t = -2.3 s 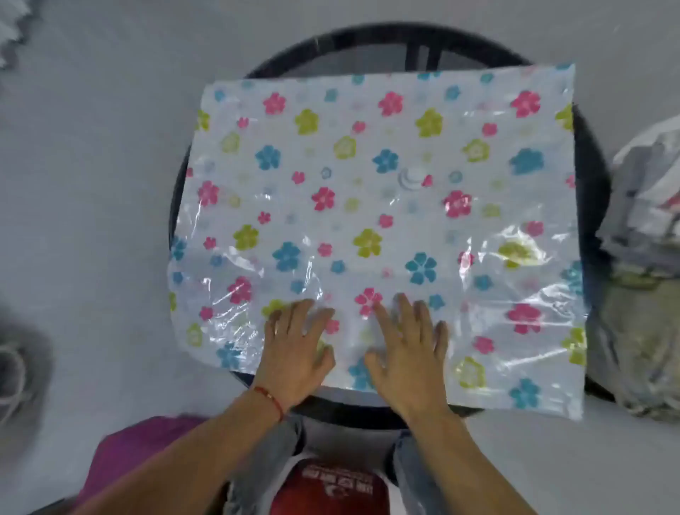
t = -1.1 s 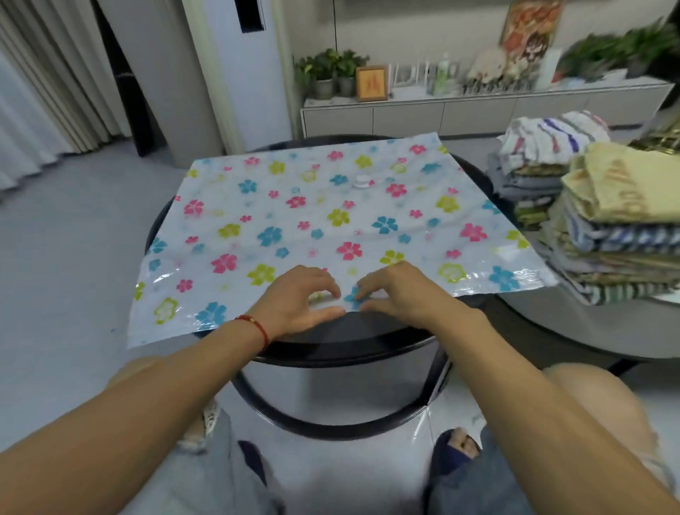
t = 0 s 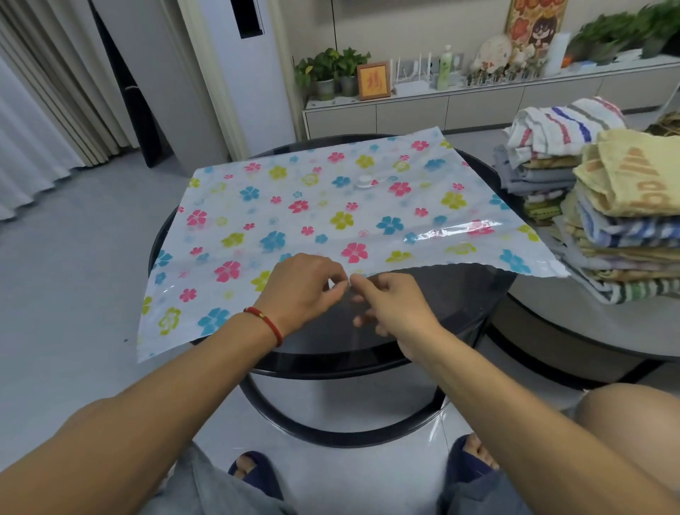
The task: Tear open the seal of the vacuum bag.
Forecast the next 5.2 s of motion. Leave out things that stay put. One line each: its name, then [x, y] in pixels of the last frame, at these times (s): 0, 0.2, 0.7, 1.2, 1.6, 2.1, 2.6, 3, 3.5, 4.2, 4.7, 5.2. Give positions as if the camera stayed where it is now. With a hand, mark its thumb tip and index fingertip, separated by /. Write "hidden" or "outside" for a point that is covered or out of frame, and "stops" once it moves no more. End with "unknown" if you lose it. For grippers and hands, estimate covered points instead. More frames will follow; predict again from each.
floral vacuum bag: [331, 218] [331, 217] [330, 210] [332, 211] [335, 209] [336, 200] [333, 200] [347, 215] [355, 222] [362, 220] [380, 219] [374, 223]
left hand: [348, 277]/[347, 284] [345, 274]/[343, 280] [332, 250]/[340, 241] [348, 283]/[364, 253] [354, 283]/[358, 233] [340, 252]/[370, 205] [335, 281]/[356, 222] [322, 242]/[341, 189] [345, 268]/[360, 201] [295, 233]/[305, 206] [230, 213]/[259, 204] [179, 232]/[221, 170]
right hand: [356, 274]/[355, 293] [353, 277]/[355, 300] [361, 301]/[361, 324] [386, 293]/[369, 263] [407, 294]/[387, 291] [415, 269]/[434, 229] [456, 257]/[456, 248] [490, 279]/[497, 260] [444, 270]/[451, 246] [314, 316]/[316, 307] [301, 339]/[300, 349] [275, 356]/[263, 363]

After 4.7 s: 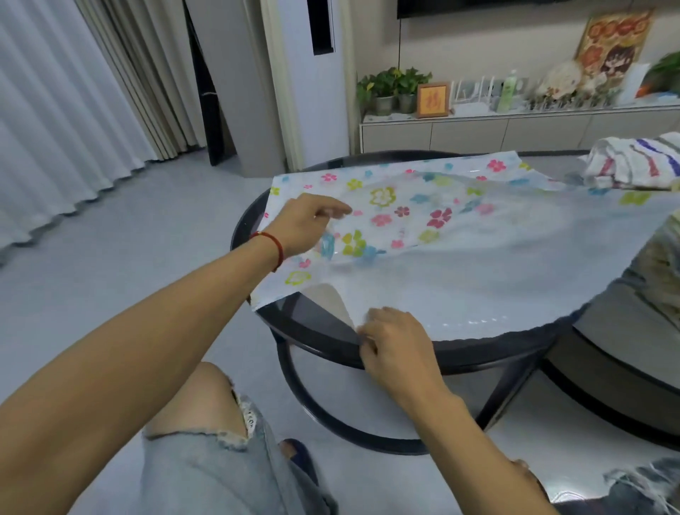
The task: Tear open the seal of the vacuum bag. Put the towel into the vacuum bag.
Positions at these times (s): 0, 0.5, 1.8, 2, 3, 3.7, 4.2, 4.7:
floral vacuum bag: [446, 234] [436, 237] [387, 245] [398, 255] [394, 238] [408, 220] [409, 219] [437, 201]
yellow lettered towel: outside outside outside outside outside [462, 188] [456, 199] [456, 199]
left hand: [322, 214]/[347, 208] [277, 226]/[321, 175] [471, 242]/[465, 206] [475, 233]/[464, 191] [465, 210]/[475, 145] [451, 206]/[489, 134] [478, 197]/[487, 131] [483, 175]/[490, 118]
right hand: [374, 335]/[371, 344] [347, 347]/[335, 352] outside outside outside [449, 207]/[466, 184] [642, 173]/[625, 178] [674, 169]/outside

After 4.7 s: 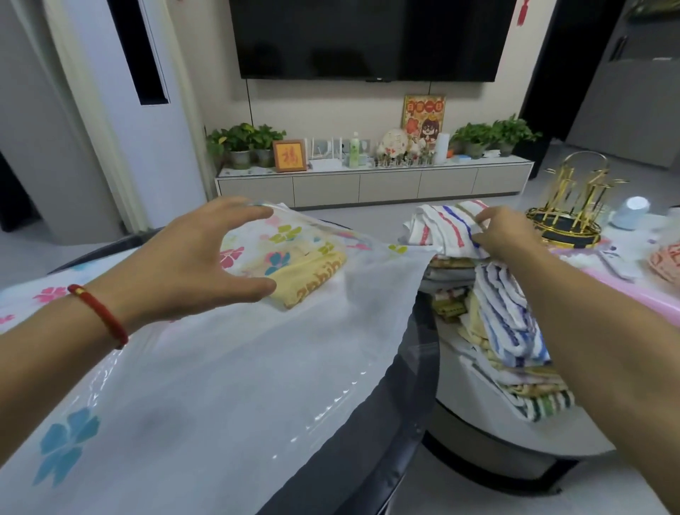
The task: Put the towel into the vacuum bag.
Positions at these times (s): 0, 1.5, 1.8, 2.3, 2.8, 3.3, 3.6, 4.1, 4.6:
floral vacuum bag: [212, 329] [143, 413] [146, 405] [147, 428] [99, 450] [107, 405] [104, 438] [124, 448] [131, 434]
white towel with red and purple stripes: [452, 226] [188, 337] stops
blue striped towel: [510, 313] [510, 313] [510, 313] [529, 311] [474, 424] outside [40, 404] [82, 392] [82, 392]
left hand: [274, 284]/[275, 206] [204, 305]/[230, 202] [247, 330]/[270, 246] [244, 389]/[251, 303] [115, 440]/[158, 299] outside/[94, 204] outside/[92, 236] [31, 446]/[118, 282] [268, 401]/[301, 325]
right hand: [475, 237]/[479, 226] [226, 354]/[211, 333] [466, 341]/[449, 339] [564, 320]/[554, 302] [486, 375]/[441, 354] [43, 336]/[36, 320] [20, 447]/[35, 397] [88, 467]/[65, 430] [552, 318]/[543, 304]

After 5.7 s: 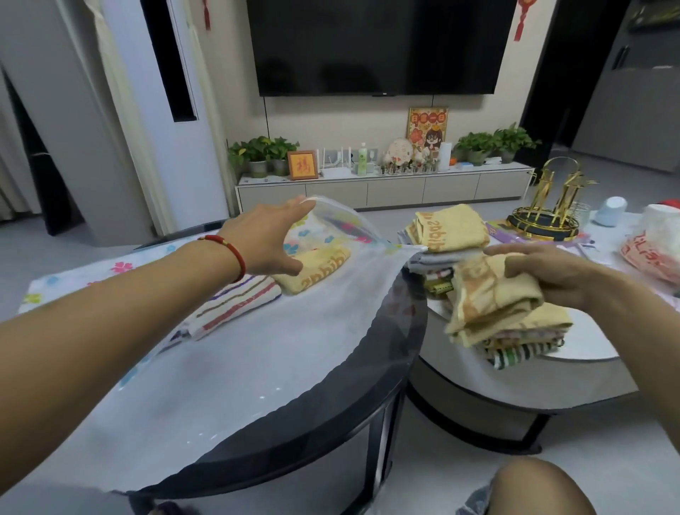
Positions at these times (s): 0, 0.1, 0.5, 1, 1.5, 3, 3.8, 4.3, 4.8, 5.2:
floral vacuum bag: [218, 334] [219, 334] [224, 330] [217, 326] [244, 321] [213, 335] [199, 336] [244, 319] [232, 338] [189, 348]
yellow lettered towel: [491, 297] [476, 297] [276, 268] [315, 254] stops
yellow lettered towel: [540, 317] [540, 317] [540, 317] [540, 317] [540, 317] [220, 306] [243, 277] stops
white towel with pastel stripes: hidden hidden hidden hidden hidden [499, 305] [499, 305] [489, 300] [490, 301] [274, 375]
left hand: [299, 267]/[315, 197] [295, 262]/[313, 190] [274, 254]/[303, 176] [293, 266]/[313, 193] [318, 276]/[331, 220] [245, 244]/[249, 182] [284, 268]/[297, 222] [327, 264]/[332, 227] [249, 319]/[268, 270] [210, 292]/[218, 221]
right hand: [505, 278]/[479, 257] [480, 268]/[449, 254] [299, 262]/[289, 246] [322, 282]/[311, 279] [517, 289]/[513, 279] [237, 284]/[214, 272] [401, 295]/[388, 292] [510, 312]/[520, 296] [486, 278]/[481, 269] [311, 315]/[295, 302]

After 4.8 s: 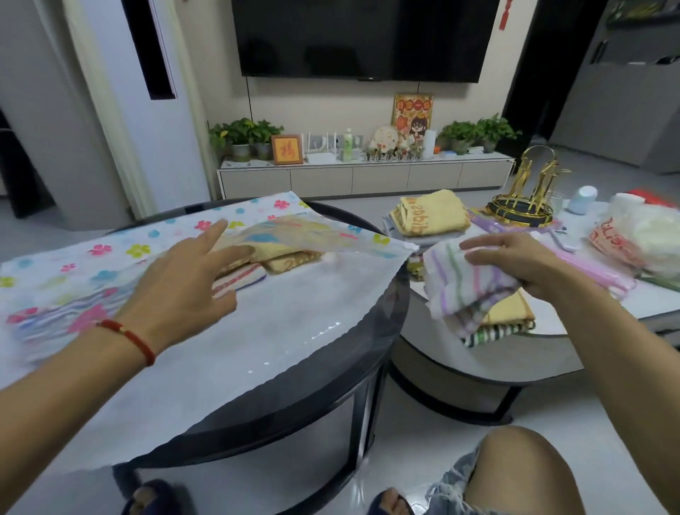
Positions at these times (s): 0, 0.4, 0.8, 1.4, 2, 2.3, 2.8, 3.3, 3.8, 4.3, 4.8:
floral vacuum bag: [218, 313] [175, 322] [180, 289] [184, 298] [209, 312] [222, 308] [228, 307] [215, 310] [196, 313] [209, 316] [218, 310]
white towel with pastel stripes: [467, 278] [263, 339] [72, 272] [76, 296] hidden hidden hidden hidden hidden hidden hidden
yellow lettered towel: [508, 309] [508, 309] [508, 309] [508, 309] [508, 309] [508, 309] [474, 283] [467, 282] [299, 278] [317, 264] [328, 275]
left hand: [235, 296]/[254, 247] [196, 266]/[203, 196] [169, 166]/[178, 148] [182, 203]/[187, 172] [267, 279]/[286, 224] [298, 277]/[316, 227] [300, 264]/[313, 213] [290, 245]/[307, 186] [270, 231]/[291, 166] [280, 255]/[302, 193] [311, 282]/[327, 229]
right hand: [465, 257]/[460, 250] [297, 290]/[282, 277] [107, 243]/[99, 231] [99, 303]/[112, 278] [370, 300]/[358, 299] [485, 292]/[480, 283] [488, 291]/[483, 272] [471, 248]/[452, 237] [316, 281]/[326, 268] [295, 283]/[304, 267] [421, 286]/[421, 304]

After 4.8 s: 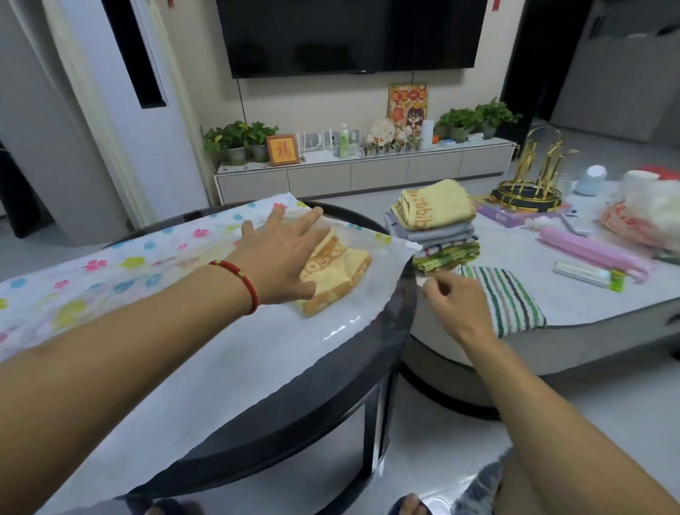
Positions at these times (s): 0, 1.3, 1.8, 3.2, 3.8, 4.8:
floral vacuum bag: [218, 324] [216, 330] [218, 320] [209, 310] [203, 319] [202, 327]
green striped towel: [501, 299] [302, 295] [313, 263] stops
yellow lettered towel: [433, 204] [433, 204] [433, 204] [457, 207] [210, 313] [247, 327]
left hand: [314, 287]/[328, 230] [312, 239]/[332, 197] [313, 249]/[333, 206] [284, 270]/[296, 238] [228, 231]/[221, 184] [235, 262]/[231, 209]
right hand: [431, 283]/[433, 303] [328, 271]/[314, 249] [358, 278]/[349, 279] [478, 199]/[463, 178] [251, 320]/[234, 306] [224, 339]/[259, 310]

